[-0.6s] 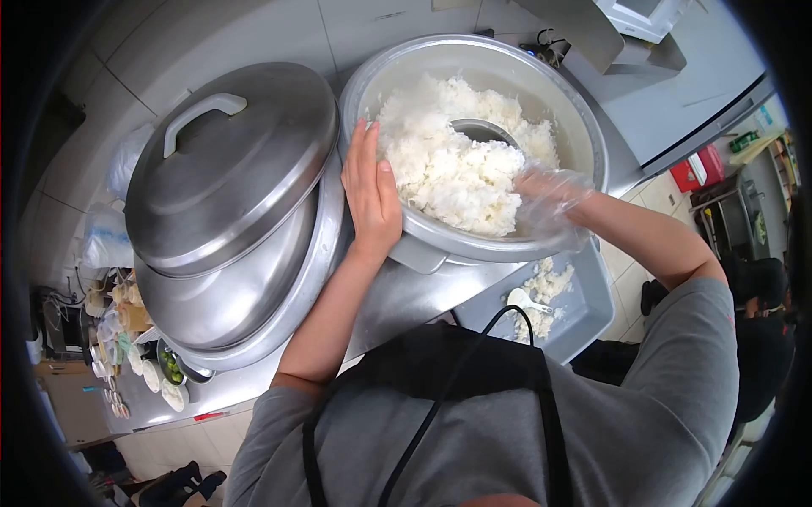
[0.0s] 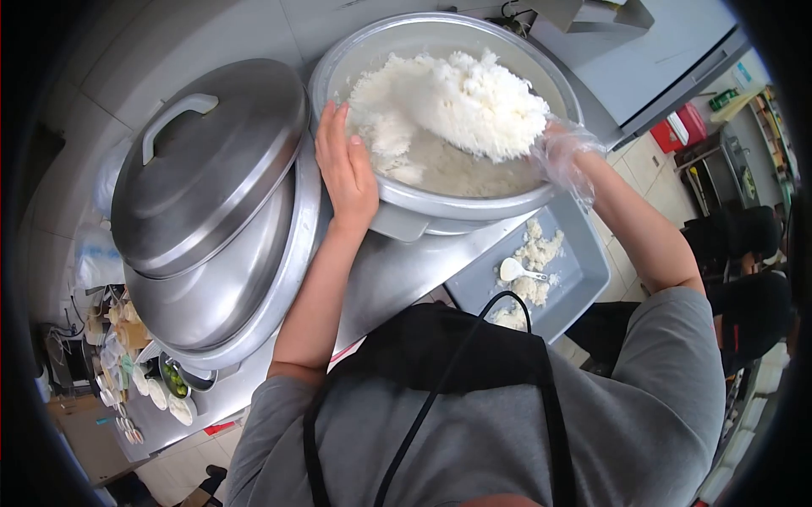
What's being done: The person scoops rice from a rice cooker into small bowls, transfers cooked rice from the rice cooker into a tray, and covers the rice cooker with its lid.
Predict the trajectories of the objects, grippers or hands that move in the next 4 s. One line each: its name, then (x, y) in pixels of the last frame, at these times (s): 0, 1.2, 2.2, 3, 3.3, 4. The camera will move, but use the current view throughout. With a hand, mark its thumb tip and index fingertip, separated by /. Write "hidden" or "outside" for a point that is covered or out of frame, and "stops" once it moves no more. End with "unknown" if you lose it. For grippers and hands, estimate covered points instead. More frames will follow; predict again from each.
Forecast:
stainless steel bowl: (492, 114) (577, 318) (596, 285) (443, 70) (405, 86) (407, 114)
white plastic rice paddle: (518, 271) (524, 273) (567, 246) (558, 251) stops
left hand: (357, 136)/(346, 107) (527, 272)/(526, 272) (566, 251)/(562, 253) (398, 169)/(378, 137) (392, 171)/(372, 134) (393, 172)/(360, 134)
right hand: (525, 150)/(519, 142) (575, 340)/(571, 336) (590, 311)/(612, 302) (475, 89)/(474, 78) (440, 120)/(439, 119) (439, 149)/(436, 147)

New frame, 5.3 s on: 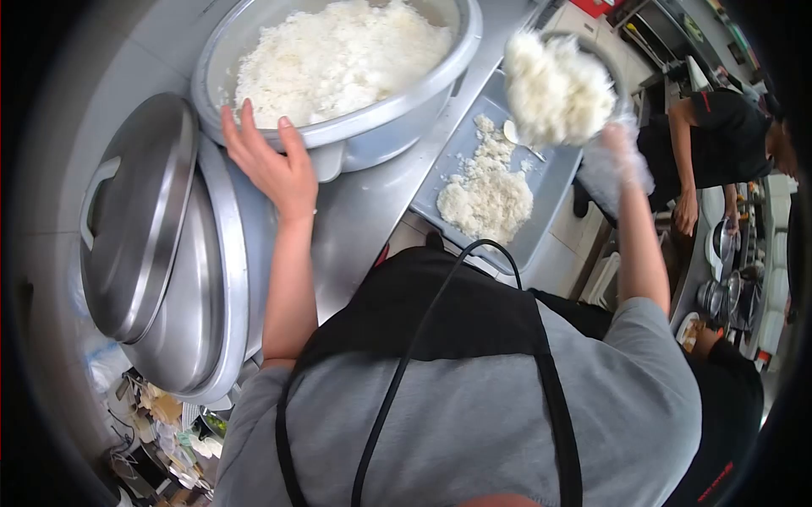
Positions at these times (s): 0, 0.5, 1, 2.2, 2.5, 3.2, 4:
stainless steel bowl: (568, 89) (555, 124) (297, 4) (352, 55) (329, 65) (262, 60) hidden
left hand: (288, 120)/(252, 100) (290, 120)/(260, 99) (278, 125)/(275, 115) (277, 124)/(263, 110) (276, 127)/(275, 127) (272, 129)/(276, 134) (277, 122)/(284, 118)
right hand: (595, 118)/(602, 98) (577, 144)/(592, 124) outside (402, 45)/(389, 36) (372, 84)/(371, 82) (279, 74)/(277, 78) outside

